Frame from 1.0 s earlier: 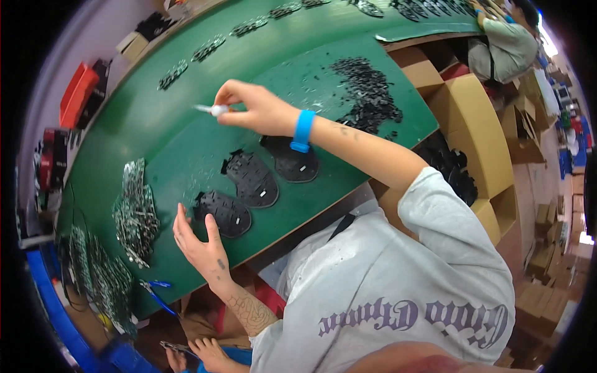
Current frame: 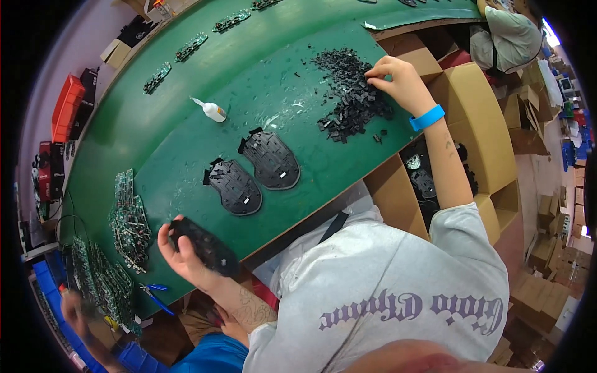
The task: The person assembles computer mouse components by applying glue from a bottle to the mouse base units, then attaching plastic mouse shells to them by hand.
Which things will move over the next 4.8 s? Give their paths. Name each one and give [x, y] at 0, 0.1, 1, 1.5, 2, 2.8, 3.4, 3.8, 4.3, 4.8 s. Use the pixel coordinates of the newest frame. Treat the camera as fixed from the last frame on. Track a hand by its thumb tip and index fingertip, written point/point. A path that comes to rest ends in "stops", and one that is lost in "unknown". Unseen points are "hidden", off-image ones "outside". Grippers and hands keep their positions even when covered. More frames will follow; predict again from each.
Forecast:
black mouse base: [205, 247] [220, 240] [242, 225] [256, 214] [262, 171] [278, 155] outside outside stops
black mouse base: [271, 159] [271, 159] [271, 159] [271, 159] [271, 159] [271, 159] [271, 159] [271, 159] [275, 170] [276, 179]
small black plastic piece: hidden hidden [361, 81] [362, 67] [327, 110] hidden hidden hidden hidden hidden
left hand: [179, 238]/[164, 225] [194, 227]/[174, 214] [222, 210]/[200, 195] [237, 198]/[218, 180] [266, 167]/[238, 143] [290, 165]/[259, 130] [243, 214]/[227, 195] [267, 159]/[244, 132] [265, 165]/[246, 142] [261, 173]/[244, 156]
right hand: [372, 80]/[371, 76] [372, 80]/[370, 76] [371, 85]/[365, 77] [367, 68]/[358, 58] [337, 112]/[330, 101] [311, 131]/[303, 126] outside [357, 74]/[354, 70] [355, 86]/[356, 82] [349, 86]/[352, 82]

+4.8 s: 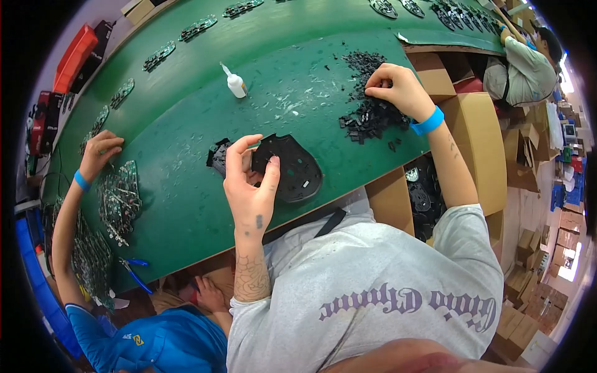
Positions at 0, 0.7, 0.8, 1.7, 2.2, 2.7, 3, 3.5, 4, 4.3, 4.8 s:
black mouse base: [288, 168] [287, 154] [288, 150] [361, 6] stops
black mouse base: [221, 159] [221, 159] [221, 159] [221, 159] [221, 159] [236, 188] [233, 193] [232, 196] [249, 186] [265, 172] [296, 101]
small black plastic piece: [367, 92] [350, 94] [323, 119] hidden hidden hidden hidden hidden hidden hidden hidden
small black plastic piece: hidden hidden hidden hidden hidden hidden hidden [349, 92] [340, 107] hidden hidden
left hand: [273, 159]/[258, 138] [274, 151]/[255, 127] [278, 147]/[255, 125] [208, 195]/[187, 177] [231, 171]/[203, 149] [225, 177]/[205, 172] [221, 180]/[197, 175] [222, 179]/[198, 172] [257, 166]/[238, 147] [277, 163]/[251, 141] [287, 165]/[246, 130]
right hand: [370, 90]/[373, 87] [356, 97]/[352, 90] [328, 121]/[326, 112] [358, 1]/[365, 1] [363, 41]/[360, 37] [359, 97]/[358, 92] [364, 92]/[357, 88] [358, 97]/[360, 92] [344, 109]/[335, 103] [300, 141]/[295, 133] [314, 83]/[308, 75]

